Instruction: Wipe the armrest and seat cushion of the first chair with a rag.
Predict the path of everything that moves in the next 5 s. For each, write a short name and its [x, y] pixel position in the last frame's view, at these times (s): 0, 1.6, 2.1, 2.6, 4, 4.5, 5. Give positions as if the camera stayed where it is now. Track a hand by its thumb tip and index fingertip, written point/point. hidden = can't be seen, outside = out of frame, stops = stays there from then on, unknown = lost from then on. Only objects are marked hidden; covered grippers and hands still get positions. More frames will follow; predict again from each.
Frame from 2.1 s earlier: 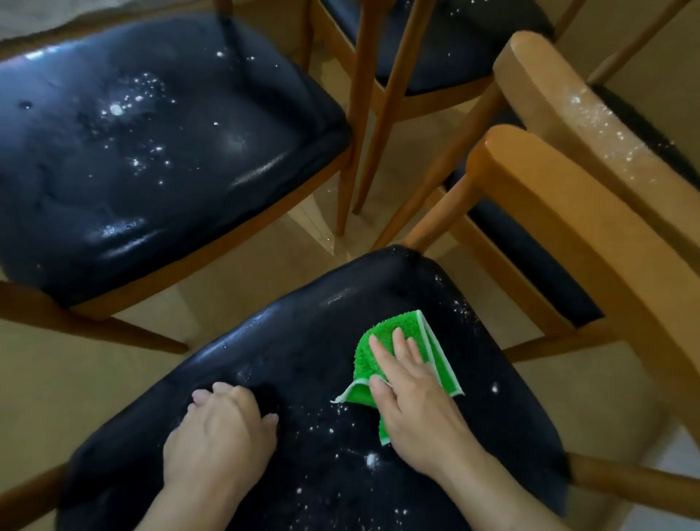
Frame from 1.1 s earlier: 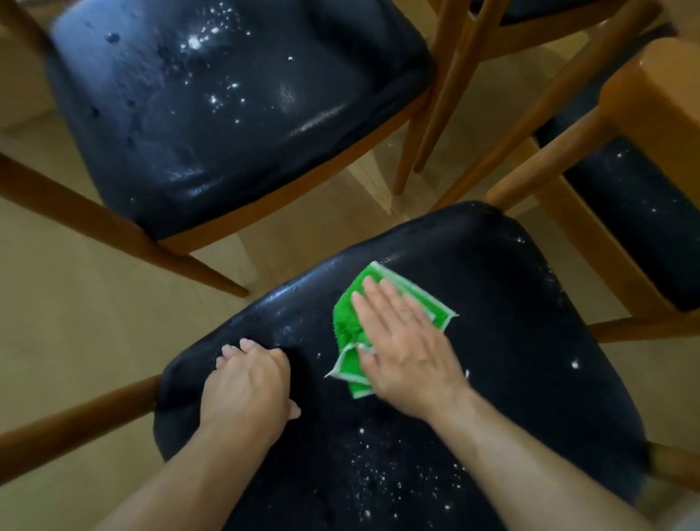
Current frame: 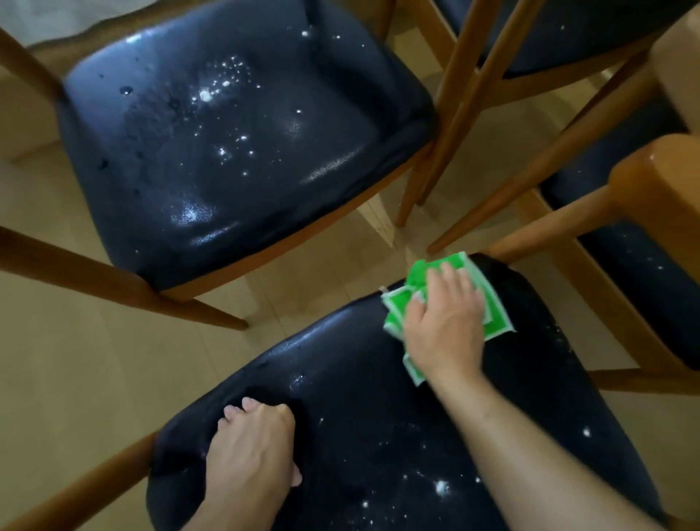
green rag with white trim: [446, 307] hidden hidden [252, 530] outside [520, 408] outside

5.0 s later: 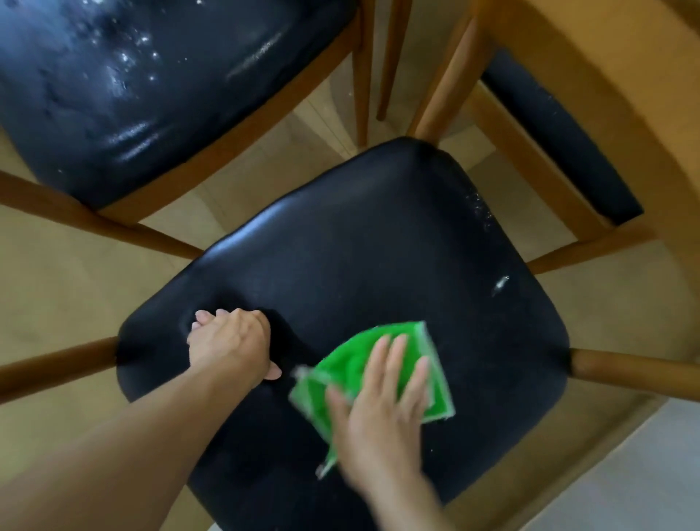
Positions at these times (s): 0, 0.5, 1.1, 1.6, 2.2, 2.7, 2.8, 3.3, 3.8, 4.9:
green rag with white trim: [372, 383] [502, 315] [418, 246] [300, 230] [401, 185] [186, 397] [181, 382] [179, 412] [301, 377] [440, 400]
left hand: [275, 372]/[244, 329] [276, 371]/[247, 336] [279, 363]/[252, 340] [270, 365]/[248, 334] [271, 368]/[240, 331] [33, 385]/[78, 354] [26, 431]/[70, 422] [20, 477]/[19, 503] [22, 495]/outside [383, 382]/[392, 379]
right hand: [327, 385]/[385, 339] [484, 290]/[543, 288] [382, 252]/[404, 207] [256, 248]/[270, 201] [357, 194]/[378, 163] [160, 491]/[152, 447] [177, 455]/[169, 407] [166, 474]/[140, 414] [264, 388]/[289, 348] [455, 491]/outside

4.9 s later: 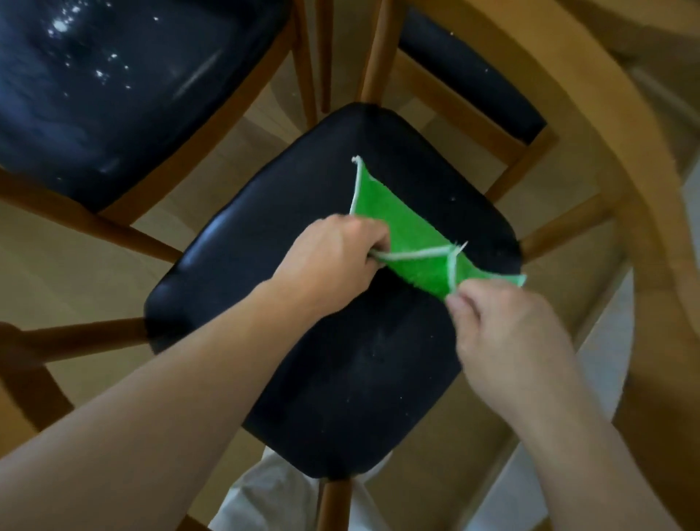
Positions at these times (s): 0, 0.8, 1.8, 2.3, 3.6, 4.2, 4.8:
green rag with white trim: [421, 243] [424, 276] [418, 166] [472, 271] [417, 339] [307, 336] [336, 241]
left hand: [380, 255]/[386, 252] [279, 330]/[270, 241] [267, 332]/[267, 241] [269, 333]/[266, 241] [279, 333]/[270, 241] [280, 278]/[269, 266] [225, 197]/[226, 195]
right hand: [444, 293]/[459, 327] [379, 267]/[399, 233] [379, 152]/[388, 121] [435, 267]/[466, 255] [380, 311]/[420, 297] [214, 348]/[243, 308] [285, 228]/[314, 206]

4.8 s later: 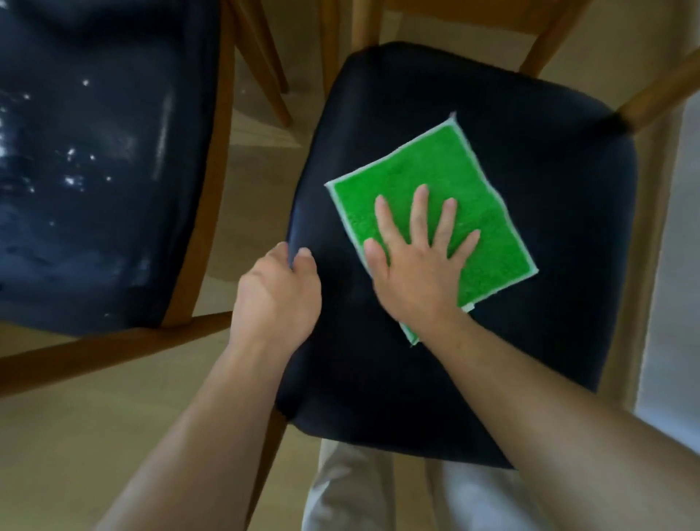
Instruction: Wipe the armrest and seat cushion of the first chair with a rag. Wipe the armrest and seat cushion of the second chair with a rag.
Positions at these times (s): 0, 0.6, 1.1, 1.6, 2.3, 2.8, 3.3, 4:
green rag with white trim: [431, 224] [527, 370] [536, 406] [556, 484] hidden hidden hidden hidden
left hand: [300, 244]/[289, 239] [366, 306]/[338, 285] unknown
right hand: [369, 240]/[381, 199] [571, 492]/[490, 395] unknown

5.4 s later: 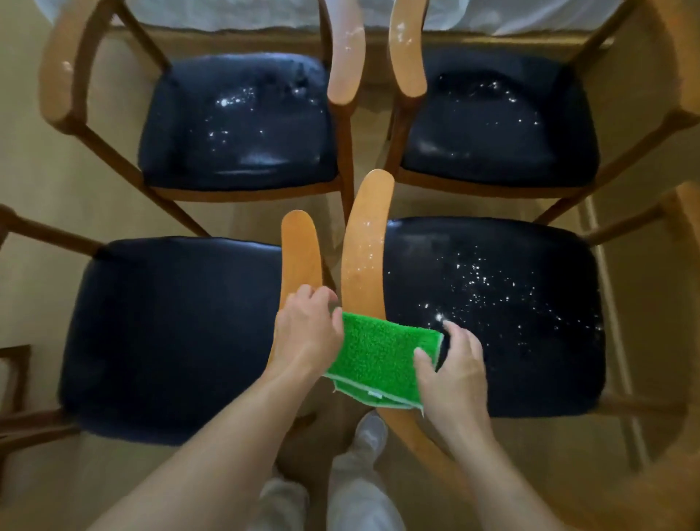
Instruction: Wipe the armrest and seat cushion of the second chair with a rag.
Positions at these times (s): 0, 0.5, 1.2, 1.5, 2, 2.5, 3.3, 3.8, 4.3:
green rag with white trim: [381, 359] [357, 311] [352, 267] [356, 292] [372, 178] [366, 342] [358, 246] [410, 447] [554, 512]
left hand: [338, 304]/[334, 297] [321, 274]/[309, 249] [323, 274]/[309, 250] [323, 275]/[310, 252] [326, 275]/[313, 252] [327, 276]/[312, 250] [328, 271]/[315, 247] [337, 261]/[318, 237] [402, 313]/[378, 269]
right hand: [419, 350]/[439, 324] [338, 309]/[379, 285] [330, 264]/[390, 229] [327, 282]/[398, 250] [373, 160]/[373, 167] [348, 335]/[373, 321] [353, 233]/[376, 231] [396, 442]/[424, 434] [543, 470]/[555, 487]

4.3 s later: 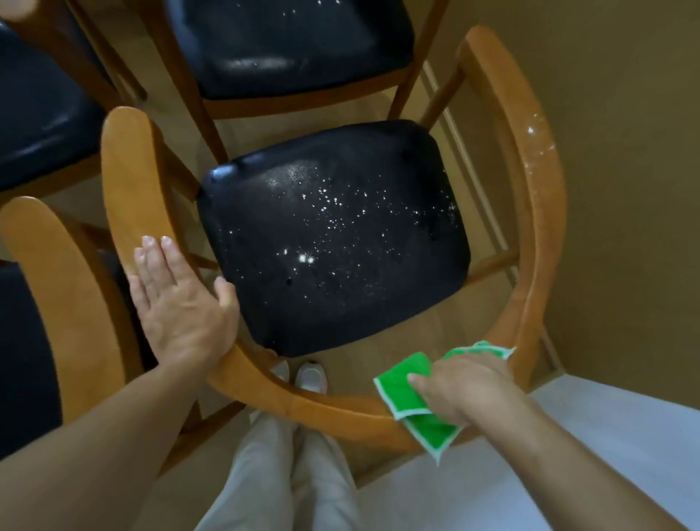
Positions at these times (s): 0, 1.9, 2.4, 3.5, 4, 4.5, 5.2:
green rag with white trim: [429, 396] [448, 416] [501, 326] [524, 123] [525, 145] [486, 85] [470, 52]
left hand: [221, 276]/[163, 237] [300, 282]/[265, 253] [524, 324]/[528, 318] [517, 117]/[545, 115] [367, 207]/[334, 189] [309, 261]/[280, 262] [306, 268]/[259, 247]
right hand: [409, 367]/[430, 371] [437, 412]/[522, 429] [515, 309]/[522, 323] [506, 118]/[543, 87] [512, 143]/[552, 117] [472, 84]/[507, 43] [457, 72]/[473, 13]

